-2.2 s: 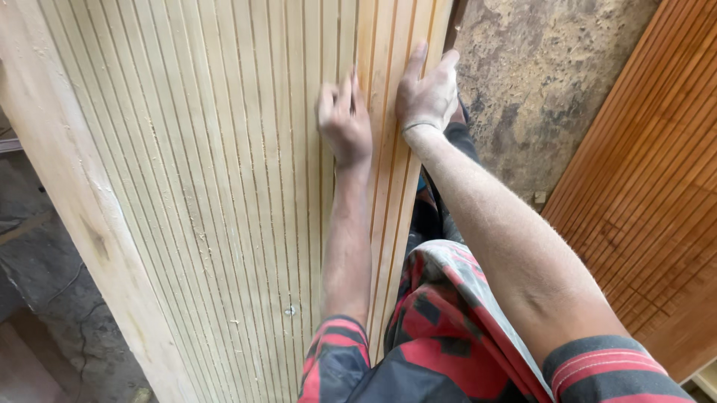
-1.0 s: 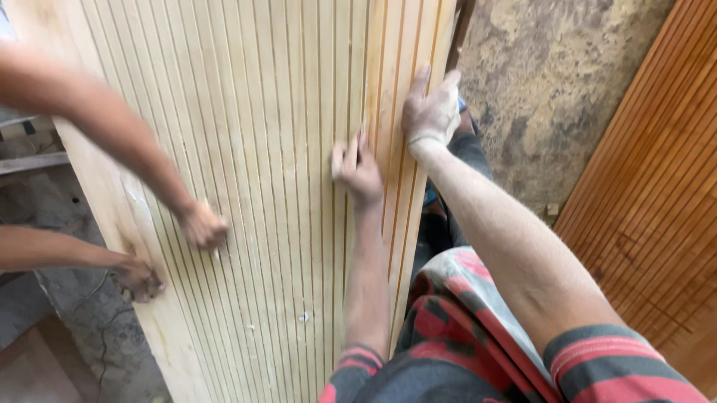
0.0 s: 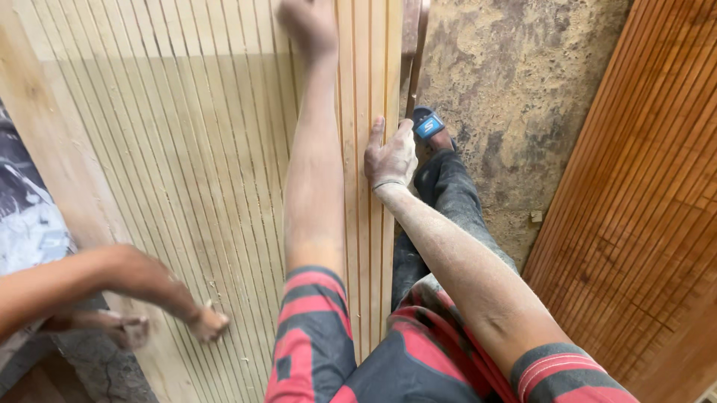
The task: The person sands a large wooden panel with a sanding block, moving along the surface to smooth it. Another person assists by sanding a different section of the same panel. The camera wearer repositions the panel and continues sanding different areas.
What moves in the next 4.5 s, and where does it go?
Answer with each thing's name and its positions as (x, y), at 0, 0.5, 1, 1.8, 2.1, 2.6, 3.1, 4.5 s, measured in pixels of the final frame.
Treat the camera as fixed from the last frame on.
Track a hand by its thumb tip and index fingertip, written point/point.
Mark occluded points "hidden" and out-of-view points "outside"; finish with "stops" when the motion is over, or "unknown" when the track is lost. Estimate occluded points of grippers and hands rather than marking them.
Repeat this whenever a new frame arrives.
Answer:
small folded sandpaper piece: (324, 152) (317, 89) (322, 117) (319, 63) (322, 128) (327, 210) hidden hidden
left hand: outside/(324, 13) (319, 88)/(317, 84) (325, 121)/(323, 110) (319, 52)/(319, 48) outside (332, 209)/(329, 207) (320, 125)/(315, 115) (346, 287)/(338, 283)
right hand: (378, 120)/(396, 128) (378, 116)/(397, 123) (377, 120)/(395, 129) (379, 116)/(398, 124) (380, 115)/(399, 123) (381, 120)/(401, 129) (380, 122)/(390, 133) (370, 293)/(336, 279)

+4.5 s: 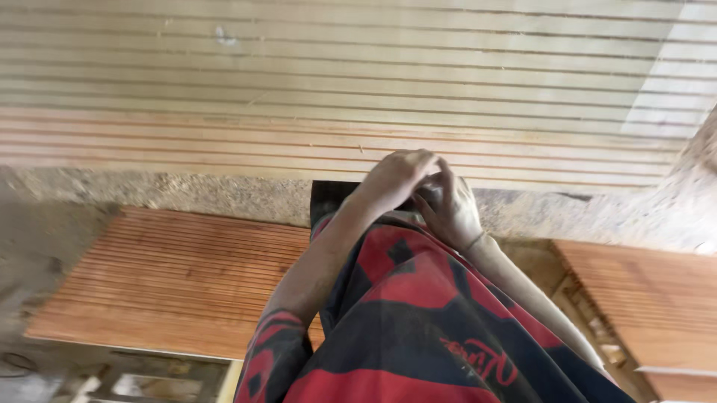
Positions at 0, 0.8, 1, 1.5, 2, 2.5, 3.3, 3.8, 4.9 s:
small folded sandpaper piece: hidden (314, 122) (297, 122) (318, 137) (231, 130) (200, 130) (258, 137) (193, 129) (291, 146)
left hand: (427, 178)/(430, 168) (199, 148)/(177, 153) (193, 146)/(178, 154) (186, 145)/(170, 159) (189, 150)/(167, 166) (192, 149)/(172, 168) (185, 146)/(162, 162) (197, 145)/(172, 168) (191, 145)/(165, 163)
right hand: (419, 201)/(436, 167) (325, 132)/(322, 121) (301, 130)/(298, 122) (315, 139)/(316, 136) (234, 136)/(243, 136) (206, 133)/(219, 133) (256, 141)/(258, 143) (209, 136)/(201, 132) (292, 145)/(288, 144)

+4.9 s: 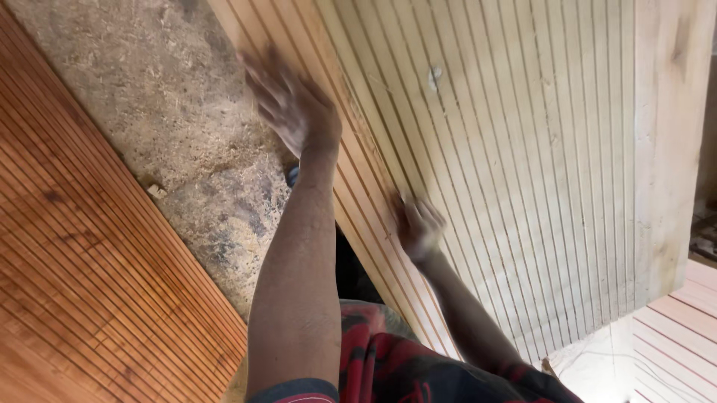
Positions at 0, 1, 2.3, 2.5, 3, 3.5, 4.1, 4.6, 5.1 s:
small folded sandpaper piece: (402, 198) hidden (343, 41) (342, 45) (342, 55) (360, 107) outside (403, 179) outside
left hand: (304, 65)/(267, 39) (317, 72)/(266, 44) (302, 62)/(260, 28) (309, 64)/(262, 34) (306, 67)/(265, 35) (304, 71)/(261, 37) (310, 74)/(263, 39) (306, 73)/(264, 37) (309, 79)/(268, 46)
right hand: (403, 199)/(402, 194) (316, 0)/(322, 4) (336, 49)/(340, 47) outside (334, 66)/(339, 49) (358, 112)/(357, 113) outside (396, 173)/(395, 176) outside

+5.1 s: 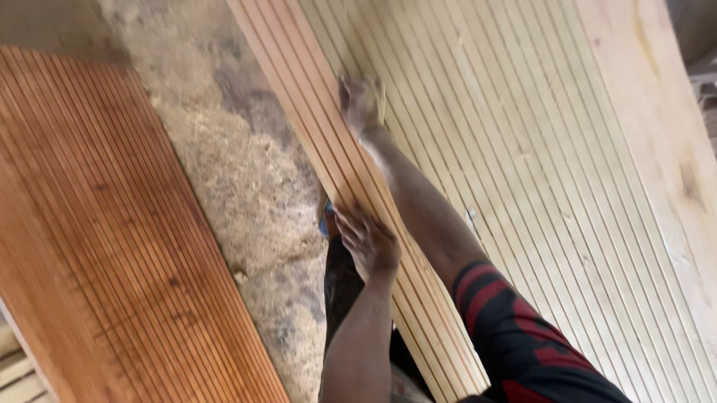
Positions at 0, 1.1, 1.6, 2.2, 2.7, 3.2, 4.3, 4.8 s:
small folded sandpaper piece: (344, 82) (352, 105) (330, 63) (302, 11) (333, 71) (327, 44) outside (315, 32)
left hand: (376, 208)/(351, 189) (367, 197)/(344, 179) (366, 202)/(345, 181) (225, 2)/(228, 11) outside outside outside outside
right hand: (345, 82)/(344, 84) (347, 93)/(350, 105) outside/(298, 3) (301, 16)/(303, 20) (334, 74)/(329, 63) (328, 58)/(323, 39) outside (313, 34)/(309, 25)

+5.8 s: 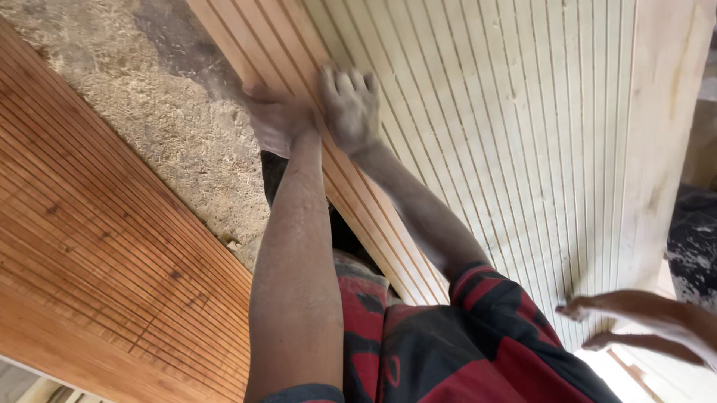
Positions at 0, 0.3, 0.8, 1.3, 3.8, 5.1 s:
small folded sandpaper piece: (327, 71) (382, 185) (372, 141) hidden hidden outside
left hand: (249, 85)/(255, 88) (248, 89)/(251, 95) (246, 89)/(245, 92) (246, 82)/(264, 94) (233, 76)/(238, 77) outside
right hand: (337, 105)/(332, 78) (382, 184)/(379, 184) (371, 146)/(370, 142) outside outside outside

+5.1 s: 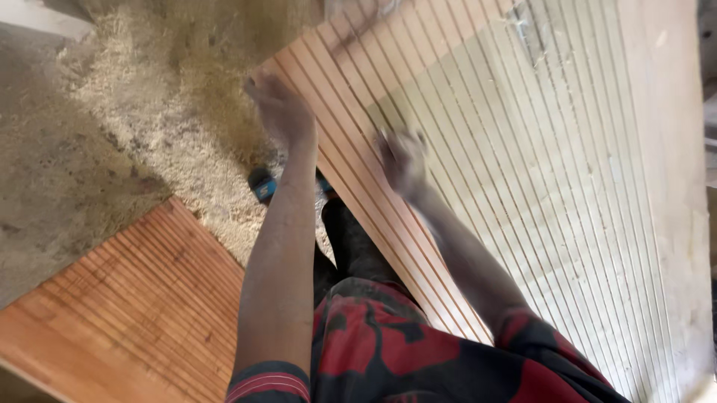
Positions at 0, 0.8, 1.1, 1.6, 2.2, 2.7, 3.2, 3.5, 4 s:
small folded sandpaper piece: (381, 134) (344, 56) (364, 105) outside (332, 37) (356, 72) (371, 99) outside (339, 34)
left hand: (269, 72)/(246, 80) (264, 63)/(260, 75) (261, 61)/(258, 76) (261, 60)/(261, 77) (256, 60)/(254, 75) (259, 56)/(254, 71) (260, 57)/(258, 73) (259, 54)/(257, 71) (260, 61)/(261, 79)
right hand: (382, 137)/(388, 152) (349, 74)/(348, 72) (367, 113)/(364, 101) (316, 31)/(312, 14) (330, 39)/(332, 45) (351, 76)/(356, 83) (360, 93)/(361, 90) (322, 12)/(321, 4) (340, 41)/(339, 38)

